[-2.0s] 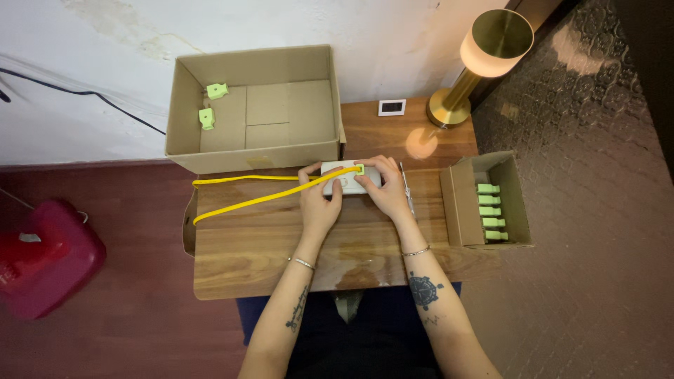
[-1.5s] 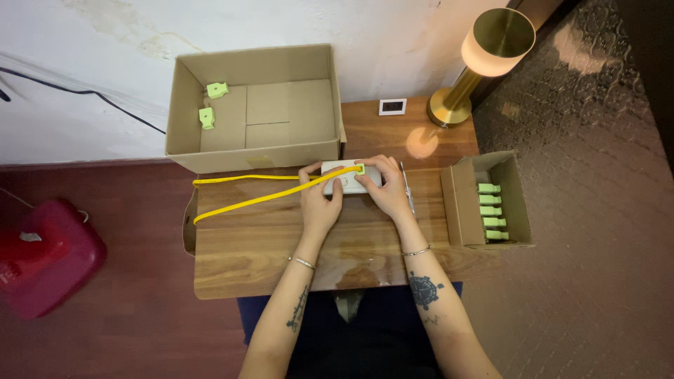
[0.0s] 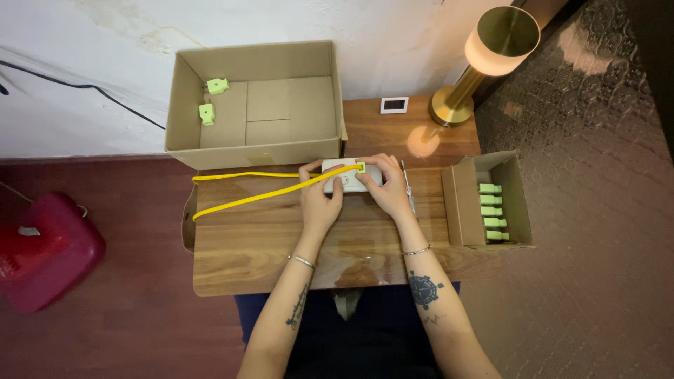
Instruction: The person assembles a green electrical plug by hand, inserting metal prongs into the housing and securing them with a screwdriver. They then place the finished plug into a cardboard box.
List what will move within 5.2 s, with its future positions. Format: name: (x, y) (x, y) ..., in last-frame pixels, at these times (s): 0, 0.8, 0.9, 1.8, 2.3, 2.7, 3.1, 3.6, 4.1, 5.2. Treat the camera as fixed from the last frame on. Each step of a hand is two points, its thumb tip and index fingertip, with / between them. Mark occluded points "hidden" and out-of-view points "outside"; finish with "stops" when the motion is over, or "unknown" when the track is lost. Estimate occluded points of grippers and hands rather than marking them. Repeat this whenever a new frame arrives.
left hand: (335, 177)/(339, 165) (335, 176)/(339, 164) (335, 177)/(339, 164) (335, 177)/(339, 164) (335, 177)/(340, 164) (335, 176)/(340, 164) (335, 178)/(339, 163) (336, 179)/(343, 167) (336, 180)/(345, 170) (336, 172)/(322, 159)

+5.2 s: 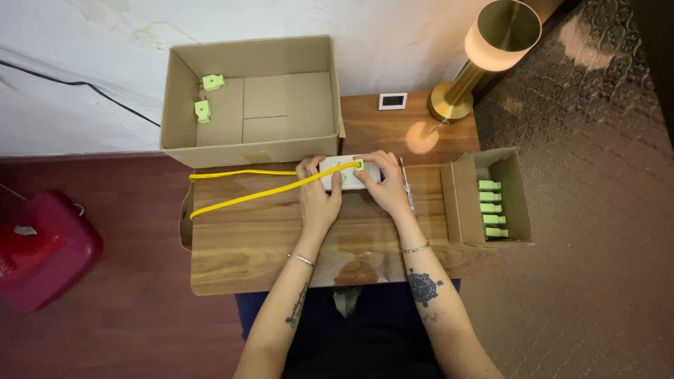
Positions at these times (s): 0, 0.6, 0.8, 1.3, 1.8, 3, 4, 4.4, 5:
left hand: (334, 170)/(320, 156) (339, 172)/(323, 158) (338, 171)/(323, 158) (340, 172)/(324, 159) (339, 171)/(324, 159) (351, 176)/(331, 161) (358, 186)/(339, 156) stops

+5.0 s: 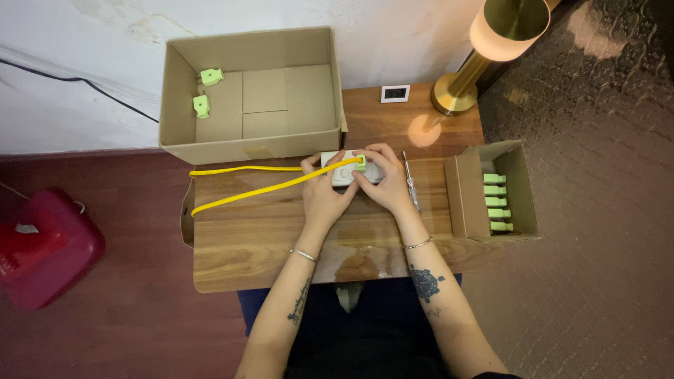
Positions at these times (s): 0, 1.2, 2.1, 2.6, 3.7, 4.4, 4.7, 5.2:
green plug on yellow cable: (360, 162) (362, 167) (376, 210) stops
clear-handled tester screwdriver: (411, 182) (411, 182) (411, 182) (411, 182) (422, 191) (400, 200) (398, 198) (392, 198)
left hand: (357, 180)/(341, 151) (358, 180)/(340, 152) (370, 230)/(367, 228) (378, 222)/(374, 206) stops
right hand: (351, 171)/(353, 152) (351, 172)/(352, 157) (370, 217)/(371, 209) (399, 212)/(398, 203) (418, 195)/(425, 191) (386, 198)/(397, 197) (383, 197)/(393, 195) (378, 199)/(387, 194)

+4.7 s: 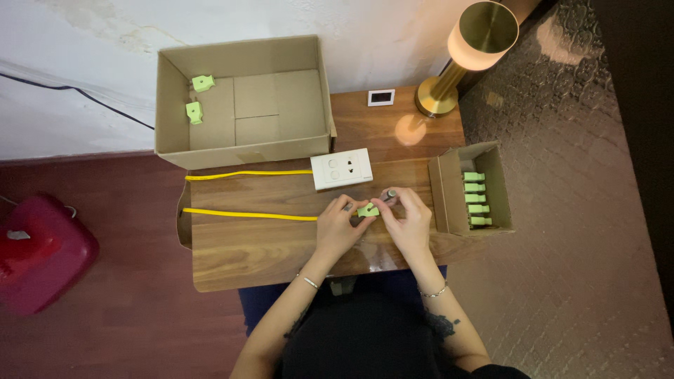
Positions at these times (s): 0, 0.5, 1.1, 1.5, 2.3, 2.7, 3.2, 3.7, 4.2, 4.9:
clear-handled tester screwdriver: (384, 198) (380, 198) (374, 201) (380, 205) (373, 205) (375, 199) (372, 207) (377, 205) (373, 204) (376, 197)
right hand: (371, 197)/(380, 195) (367, 199)/(374, 194) (366, 205)/(361, 199) (372, 211)/(373, 196) (366, 209)/(369, 199) (364, 209)/(363, 187) (363, 212)/(363, 205) (361, 212)/(365, 199) (363, 213)/(363, 189) (367, 207)/(362, 185)

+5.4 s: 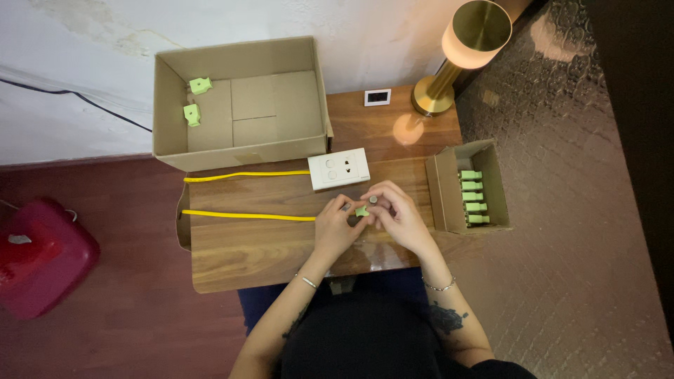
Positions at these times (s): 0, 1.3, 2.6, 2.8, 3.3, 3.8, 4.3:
clear-handled tester screwdriver: (372, 201) (376, 203) (375, 199) (373, 203) (377, 200) (399, 185) (395, 180)
right hand: (368, 204)/(362, 198) (359, 210)/(362, 200) (375, 202)/(362, 189) (361, 213)/(363, 186) (367, 203)/(365, 192) (396, 189)/(400, 188) (395, 193)/(396, 189)

